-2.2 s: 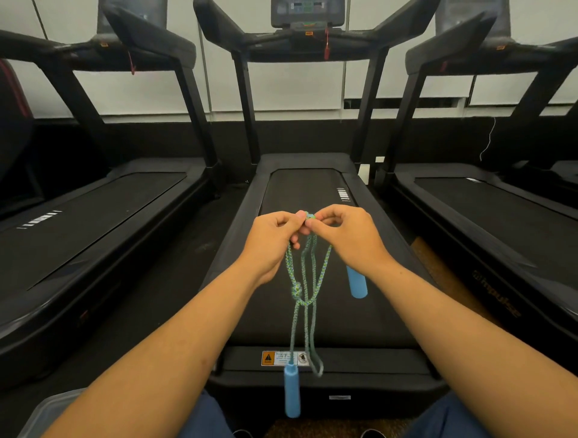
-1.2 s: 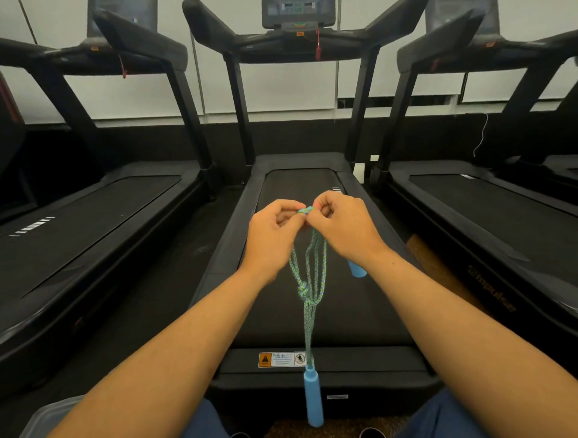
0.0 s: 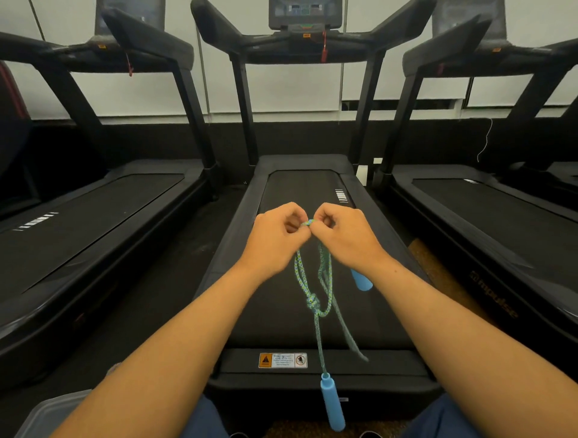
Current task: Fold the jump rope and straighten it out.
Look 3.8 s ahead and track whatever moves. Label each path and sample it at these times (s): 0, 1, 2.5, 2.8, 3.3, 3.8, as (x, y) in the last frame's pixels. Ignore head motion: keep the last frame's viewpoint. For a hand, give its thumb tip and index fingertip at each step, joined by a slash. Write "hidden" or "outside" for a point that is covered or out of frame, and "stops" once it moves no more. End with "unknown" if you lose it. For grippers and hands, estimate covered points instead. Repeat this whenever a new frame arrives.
green jump rope with blue handles: (316, 289) (313, 283) (314, 272) (320, 277) (313, 281) (308, 258)
left hand: (308, 229)/(306, 228) (304, 211)/(309, 215) (294, 217)/(300, 215) (301, 232)/(311, 219) (293, 228)/(304, 213) (265, 208)/(264, 188)
right hand: (312, 224)/(318, 231) (319, 212)/(320, 221) (319, 214)/(325, 225) (316, 222)/(321, 230) (314, 225)/(319, 233) (322, 222)/(328, 232)

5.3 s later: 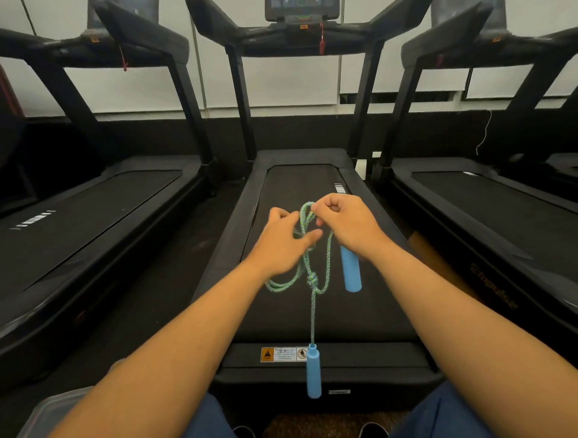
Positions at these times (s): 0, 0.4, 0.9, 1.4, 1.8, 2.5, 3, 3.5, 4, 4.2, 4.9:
green jump rope with blue handles: (309, 266) (279, 254) (278, 257) (309, 250) (308, 251) (311, 258) (306, 261) (308, 258) (305, 270) (304, 265) (307, 257)
left hand: (319, 230)/(309, 229) (272, 196)/(281, 208) (258, 192)/(273, 195) (301, 225)/(297, 204) (291, 216)/(298, 215) (289, 213)/(296, 216) (296, 207)/(300, 212) (290, 210)/(303, 214) (301, 220)/(303, 228) (289, 212)/(295, 222) (285, 210)/(290, 220)
right hand: (315, 204)/(315, 216) (316, 234)/(319, 238) (278, 257)/(278, 255) (308, 220)/(312, 238) (305, 217)/(317, 204) (305, 221)/(307, 222) (299, 217)/(306, 218) (306, 213)/(306, 217) (303, 232)/(318, 237) (303, 220)/(317, 224) (307, 211)/(303, 216)

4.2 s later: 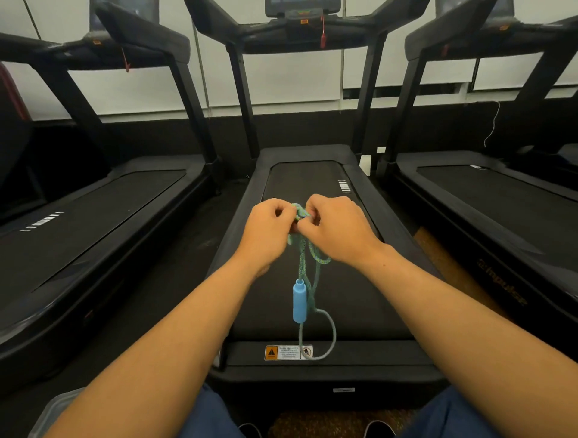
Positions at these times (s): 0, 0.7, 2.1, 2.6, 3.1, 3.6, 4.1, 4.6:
green jump rope with blue handles: (304, 264) (307, 256) (303, 262) (303, 263) (314, 243) (309, 270) (309, 242) (318, 226)
left hand: (288, 210)/(295, 220) (284, 208)/(290, 218) (289, 219)/(285, 231) (284, 222)/(287, 231) (265, 216)/(267, 223) (292, 218)/(292, 226) (277, 224)/(280, 232) (263, 226)/(269, 235)
right hand: (302, 217)/(317, 222) (307, 209)/(303, 214) (296, 214)/(297, 227) (306, 226)/(305, 236) (339, 178)/(329, 216) (297, 242)/(306, 242) (330, 187)/(330, 194) (358, 176)/(364, 187)

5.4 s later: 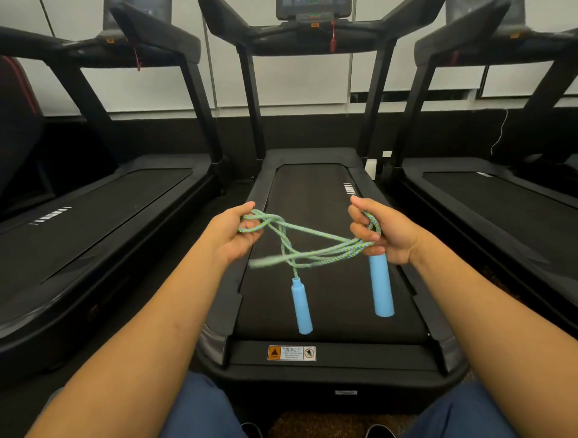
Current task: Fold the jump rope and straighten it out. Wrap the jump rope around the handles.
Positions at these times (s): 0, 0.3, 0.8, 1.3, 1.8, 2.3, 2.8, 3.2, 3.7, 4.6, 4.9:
green jump rope with blue handles: (316, 253) (326, 248) (286, 257) (322, 274) (330, 277) (336, 278) (339, 300) (310, 298) (346, 285) (314, 234) (256, 227)
left hand: (256, 208)/(253, 210) (260, 202)/(260, 203) (284, 233)/(282, 228) (348, 253)/(339, 247) (313, 257)/(323, 253) (310, 264)/(315, 262) (334, 230)/(327, 241) (291, 207)/(304, 176) (283, 251)/(308, 236) (266, 198)/(292, 177) (246, 185)/(269, 159)
right hand: (349, 198)/(368, 223) (362, 185)/(356, 209) (361, 192)/(355, 195) (343, 220)/(328, 193) (325, 219)/(321, 215) (322, 216)/(313, 221) (314, 232)/(311, 244) (281, 255)/(281, 272) (308, 247)/(316, 258) (319, 227)/(298, 233) (328, 245)/(310, 246)

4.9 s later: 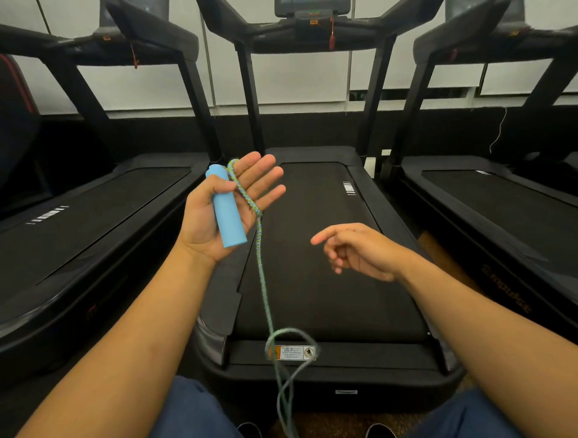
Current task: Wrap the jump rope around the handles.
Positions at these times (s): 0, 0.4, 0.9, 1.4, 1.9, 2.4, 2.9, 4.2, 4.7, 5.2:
green jump rope with blue handles: (256, 226) (285, 230) (283, 237) (310, 247) (318, 246) (311, 243) (285, 227) (290, 226) (288, 242) (308, 243)
left hand: (245, 183)/(268, 157) (290, 210)/(317, 185) (293, 243)/(314, 228) (317, 253)/(345, 237) (332, 248)/(368, 229) (324, 242)/(350, 230) (293, 218)/(313, 196) (296, 219)/(317, 200) (291, 251)/(311, 240) (315, 249)/(338, 236)
right hand: (329, 244)/(310, 245) (283, 244)/(275, 252) (301, 238)/(308, 256) (335, 202)/(336, 218) (325, 219)/(316, 227) (328, 220)/(317, 228) (306, 235)/(306, 255) (297, 242)/(294, 263) (309, 220)/(314, 237) (327, 235)/(312, 237)

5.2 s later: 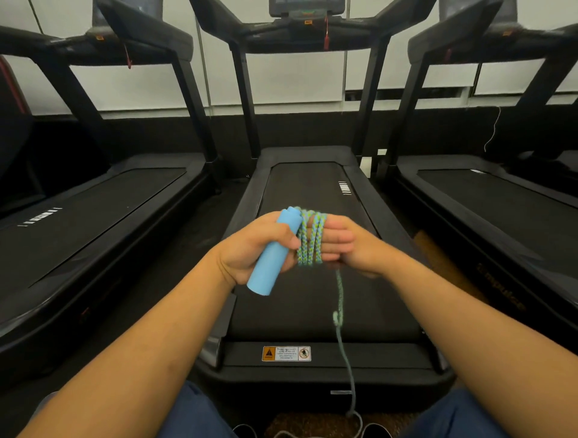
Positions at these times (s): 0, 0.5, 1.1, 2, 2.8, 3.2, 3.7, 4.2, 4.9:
green jump rope with blue handles: (300, 244) (270, 230) (301, 251) (273, 236) (304, 256) (271, 220) (304, 256) (283, 227) (303, 250)
left hand: (306, 250)/(330, 237) (271, 227)/(290, 210) (302, 263)/(333, 253) (280, 239)/(298, 225) (312, 263)/(325, 250) (278, 214)/(294, 193) (305, 266)/(332, 257) (294, 221)/(312, 208) (309, 257)/(325, 254)
right hand: (319, 236)/(304, 238) (279, 262)/(287, 282) (318, 208)/(322, 228) (290, 240)/(298, 257) (303, 214)/(311, 230) (285, 241)/(286, 264) (315, 207)/(323, 227) (295, 255)/(298, 274) (322, 204)/(327, 225)

